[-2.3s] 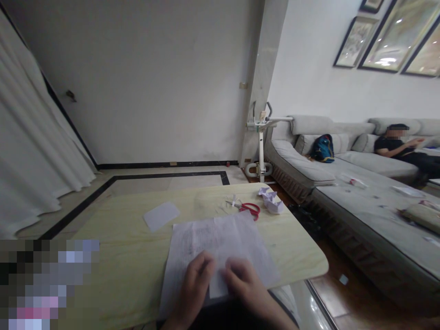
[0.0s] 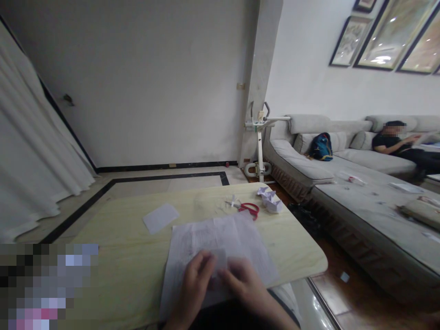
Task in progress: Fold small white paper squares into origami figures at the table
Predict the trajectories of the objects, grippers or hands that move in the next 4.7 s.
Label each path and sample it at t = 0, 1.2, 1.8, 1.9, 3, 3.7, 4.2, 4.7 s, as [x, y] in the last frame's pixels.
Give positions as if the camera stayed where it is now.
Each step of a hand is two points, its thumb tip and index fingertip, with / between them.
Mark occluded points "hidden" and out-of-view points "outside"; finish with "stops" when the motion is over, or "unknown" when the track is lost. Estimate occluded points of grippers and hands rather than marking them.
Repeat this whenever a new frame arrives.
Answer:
left hand: [216, 256]/[217, 259] [212, 261]/[210, 253] [217, 267]/[211, 255] [218, 267]/[212, 255] [222, 265]/[220, 259] [220, 259]/[218, 258] [223, 260]/[218, 261] [222, 259]/[219, 263]
right hand: [219, 268]/[223, 284] [223, 263]/[230, 280] [225, 260]/[225, 275] [224, 261]/[225, 275] [225, 259]/[221, 266] [225, 256]/[234, 271] [228, 253]/[233, 270] [232, 256]/[231, 267]

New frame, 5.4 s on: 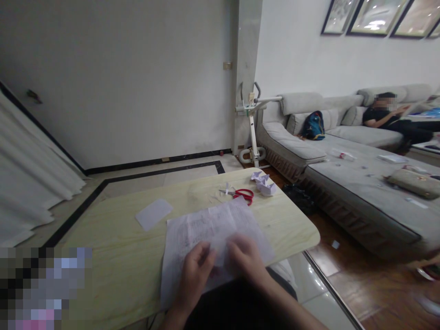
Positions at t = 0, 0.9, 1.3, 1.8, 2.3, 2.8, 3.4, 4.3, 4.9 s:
left hand: [218, 247]/[215, 250] [220, 251]/[217, 253] [221, 250]/[216, 254] [219, 249]/[215, 261] [221, 251]/[214, 264] stops

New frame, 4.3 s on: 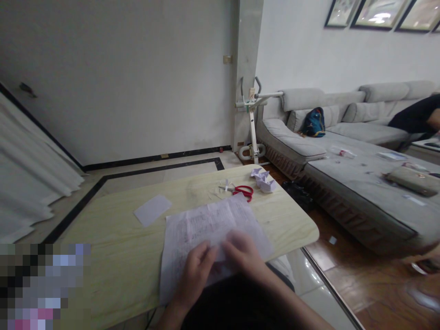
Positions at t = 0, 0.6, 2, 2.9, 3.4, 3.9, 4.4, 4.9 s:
left hand: [219, 247]/[212, 259] [221, 247]/[214, 261] [220, 248]/[216, 262] [86, 253]/[98, 240] [52, 265]/[59, 262] [33, 272]/[49, 262] [212, 247]/[214, 252] [216, 249]/[217, 253]

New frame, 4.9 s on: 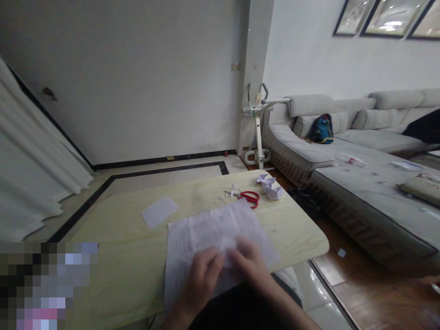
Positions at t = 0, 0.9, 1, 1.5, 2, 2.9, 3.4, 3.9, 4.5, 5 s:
small folded white paper: [228, 251] [225, 253] [225, 253] [223, 260] [223, 260] [227, 262] [225, 257] [225, 257] [222, 252] [225, 255]
left hand: [223, 256]/[223, 260] [222, 255]/[223, 264] [221, 257]/[221, 259] [217, 263]/[218, 261] [222, 264]/[222, 275] [220, 254]/[221, 264] [218, 253]/[219, 257] [232, 264]/[229, 243] [220, 248]/[222, 245] [222, 248]/[225, 249]
right hand: [227, 247]/[236, 258] [230, 241]/[234, 259] [227, 245]/[231, 258] [224, 255]/[228, 261] [224, 259]/[224, 262] [230, 246]/[236, 267] [230, 241]/[235, 262] [230, 239]/[235, 259] [224, 246]/[228, 247] [228, 245]/[233, 249]

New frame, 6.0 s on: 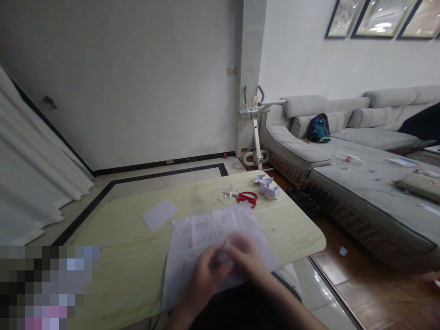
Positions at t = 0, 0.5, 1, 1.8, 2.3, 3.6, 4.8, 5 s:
left hand: [230, 257]/[230, 249] [227, 253]/[230, 245] [226, 253]/[229, 248] [224, 250]/[229, 259] [224, 250]/[227, 262] [223, 248]/[224, 258] [219, 251]/[221, 252] [219, 252]/[221, 251]
right hand: [224, 246]/[228, 247] [225, 245]/[223, 249] [224, 245]/[225, 249] [225, 242]/[228, 252] [226, 243]/[230, 253] stops

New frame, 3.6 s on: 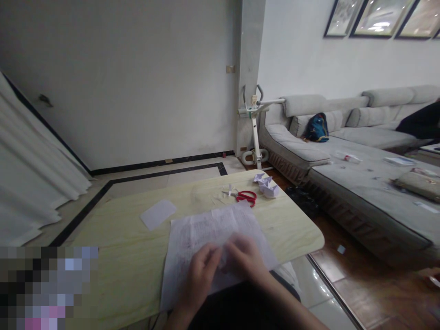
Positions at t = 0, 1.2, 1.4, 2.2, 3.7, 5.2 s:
left hand: [222, 248]/[223, 258] [218, 251]/[221, 253] [218, 252]/[221, 252] [221, 249]/[224, 245] [218, 248]/[220, 258] [219, 250]/[222, 260]
right hand: [225, 242]/[230, 253] [224, 244]/[232, 256] [223, 244]/[231, 255] [224, 243]/[234, 255] [224, 246]/[230, 258] [223, 250]/[233, 261]

